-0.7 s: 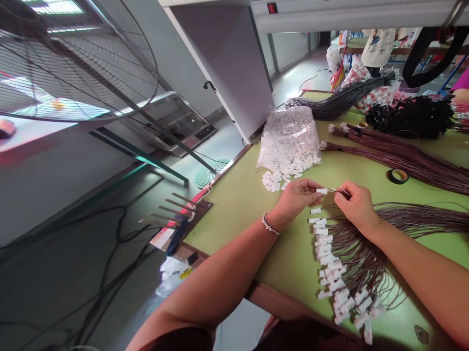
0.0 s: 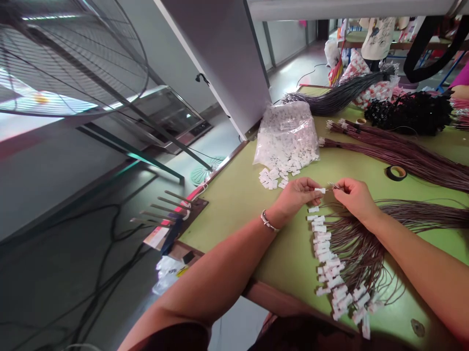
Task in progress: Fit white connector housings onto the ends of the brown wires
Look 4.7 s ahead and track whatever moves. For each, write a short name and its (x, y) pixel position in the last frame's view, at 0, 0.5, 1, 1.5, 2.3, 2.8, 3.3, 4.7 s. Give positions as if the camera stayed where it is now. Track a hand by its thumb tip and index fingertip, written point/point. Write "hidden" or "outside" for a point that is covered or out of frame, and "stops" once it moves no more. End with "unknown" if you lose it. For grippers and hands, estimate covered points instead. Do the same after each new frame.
white connector housing: (320, 190) (322, 192) (323, 192) (322, 192) (324, 190) (322, 195) (315, 204) (315, 204)
left hand: (325, 194)/(320, 191) (327, 195)/(321, 192) (323, 190)/(317, 192) (327, 195)/(321, 192) (325, 189)/(319, 188) (327, 198)/(322, 195) (289, 180)/(290, 185) (325, 197)/(331, 194)
right hand: (333, 191)/(335, 194) (333, 194)/(331, 198) (331, 196)/(332, 202) (333, 194)/(334, 199) (331, 194)/(331, 199) (332, 196)/(335, 203) (334, 184)/(330, 185) (335, 195)/(334, 197)

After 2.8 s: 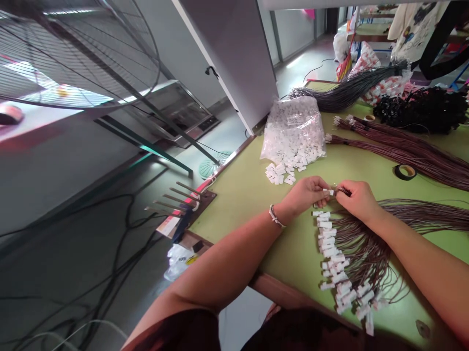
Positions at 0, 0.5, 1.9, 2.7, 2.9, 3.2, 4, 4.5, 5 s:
white connector housing: (328, 192) (320, 200) (320, 200) (320, 200) (320, 200) hidden hidden hidden hidden
white connector housing: hidden hidden (332, 196) (330, 186) (331, 186) (334, 189) (337, 190) (336, 189) (336, 193)
left hand: (333, 195)/(328, 192) (295, 176)/(296, 181) (331, 193)/(337, 191) (326, 184)/(327, 185) (327, 184)/(327, 185) (332, 188)/(328, 188) (336, 190)/(330, 190) (335, 187)/(330, 189) (337, 192)/(331, 193)
right hand: (338, 193)/(341, 201) (340, 181)/(337, 182) (341, 192)/(340, 194) (342, 189)/(344, 194) (343, 188)/(344, 193) (341, 189)/(340, 193) (339, 192)/(340, 195) (339, 192)/(338, 193) (340, 194)/(340, 198)

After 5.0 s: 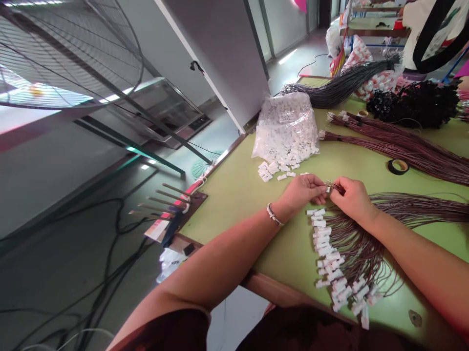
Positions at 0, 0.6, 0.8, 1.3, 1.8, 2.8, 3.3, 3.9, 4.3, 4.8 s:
white connector housing: (328, 190) (314, 198) (314, 198) (314, 198) (314, 198) (314, 198) hidden hidden hidden hidden
white connector housing: hidden (305, 175) (308, 177) (319, 183) (323, 186) (329, 189) (313, 202) stops
white connector housing: hidden hidden hidden hidden hidden hidden (292, 174) (319, 183) (321, 185) (325, 187)
left hand: (331, 189)/(324, 190) (303, 174)/(307, 172) (306, 178)/(312, 178) (318, 181)/(315, 180) (323, 189)/(322, 188) (332, 190)/(327, 190) (293, 174)/(300, 173) (318, 183)/(318, 180) (321, 187)/(319, 183) (325, 192)/(321, 189)
right hand: (333, 191)/(334, 194) (336, 184)/(333, 183) (337, 187)/(337, 188) (336, 188)/(336, 190) (333, 190)/(332, 190) (332, 189)/(335, 193) (339, 181)/(331, 178) (335, 189)/(335, 192) (336, 191)/(335, 193) (332, 190)/(331, 193)

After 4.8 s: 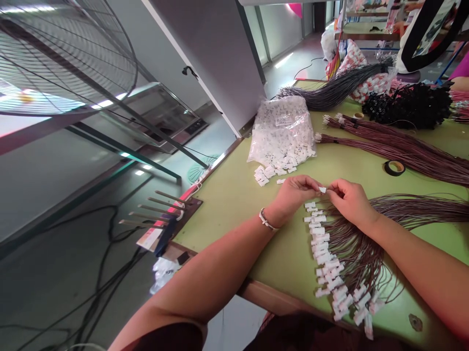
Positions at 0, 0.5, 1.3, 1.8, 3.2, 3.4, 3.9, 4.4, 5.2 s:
brown wire bundle with white connectors: (356, 241) (356, 241) (373, 235) (403, 236) (377, 193) (411, 203) (413, 213) outside (445, 227)
black tape roll: (394, 168) (394, 168) (394, 168) (394, 168) (393, 193) (374, 220) (372, 222) (401, 181) (370, 222)
left hand: (322, 195)/(318, 193) (322, 195)/(317, 192) (329, 193)/(332, 186) (390, 267)/(356, 245) (351, 205)/(353, 204) (366, 211)/(361, 208) (357, 217)/(360, 216) (380, 215)/(370, 220) (379, 226)/(381, 221)
right hand: (329, 193)/(328, 196) (332, 195)/(331, 197) (370, 162)/(372, 167) (382, 260)/(386, 282) (406, 207)/(397, 206) (385, 234)/(382, 238) (384, 244)/(380, 241) (413, 198)/(404, 198) (382, 239)/(377, 228)

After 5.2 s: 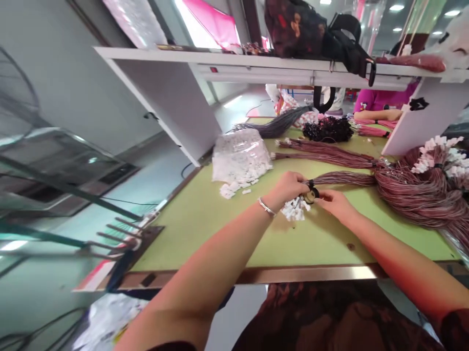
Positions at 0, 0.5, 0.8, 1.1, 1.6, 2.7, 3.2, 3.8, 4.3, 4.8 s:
brown wire bundle with white connectors: (333, 178) (324, 185) (348, 180) (336, 180) (335, 180) (351, 144) (371, 154) (392, 165) stops
brown wire bundle with metal terminals: (326, 160) (326, 160) (326, 160) (326, 160) (326, 160) (326, 160) (326, 160) (326, 154) (302, 155) (307, 169)
black tape roll: (310, 197) (309, 175) (309, 189) (309, 198) (312, 198) (332, 209) stops
right hand: (314, 200)/(314, 198) (306, 181)/(316, 187) (300, 163)/(311, 176) (303, 192)/(315, 202) (309, 195)/(311, 200) (362, 151)/(357, 145) unknown

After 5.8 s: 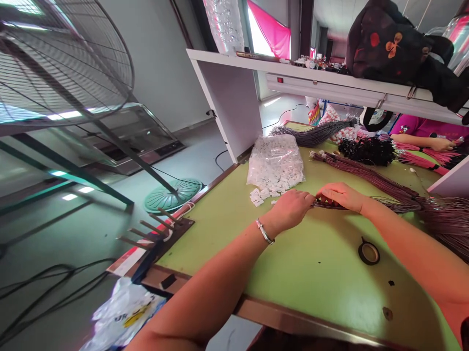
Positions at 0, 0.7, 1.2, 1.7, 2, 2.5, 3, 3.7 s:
brown wire bundle with metal terminals: (359, 207) (357, 207) (361, 204) (359, 202) (360, 207) (357, 203) (347, 200) (356, 198)
white connector housing: hidden hidden hidden hidden hidden hidden (270, 194) (294, 206)
left hand: (311, 205)/(308, 208) (313, 206)/(321, 207) (302, 202)/(312, 204) (304, 203)/(321, 197) (313, 206)/(312, 211) (275, 190)/(274, 196) (270, 199)/(273, 199) (297, 203)/(297, 203)
right hand: (320, 194)/(317, 202) (363, 184)/(362, 186) outside outside (420, 170)/(415, 168) (320, 206)/(315, 199) (301, 203)/(302, 207) (312, 203)/(310, 205)

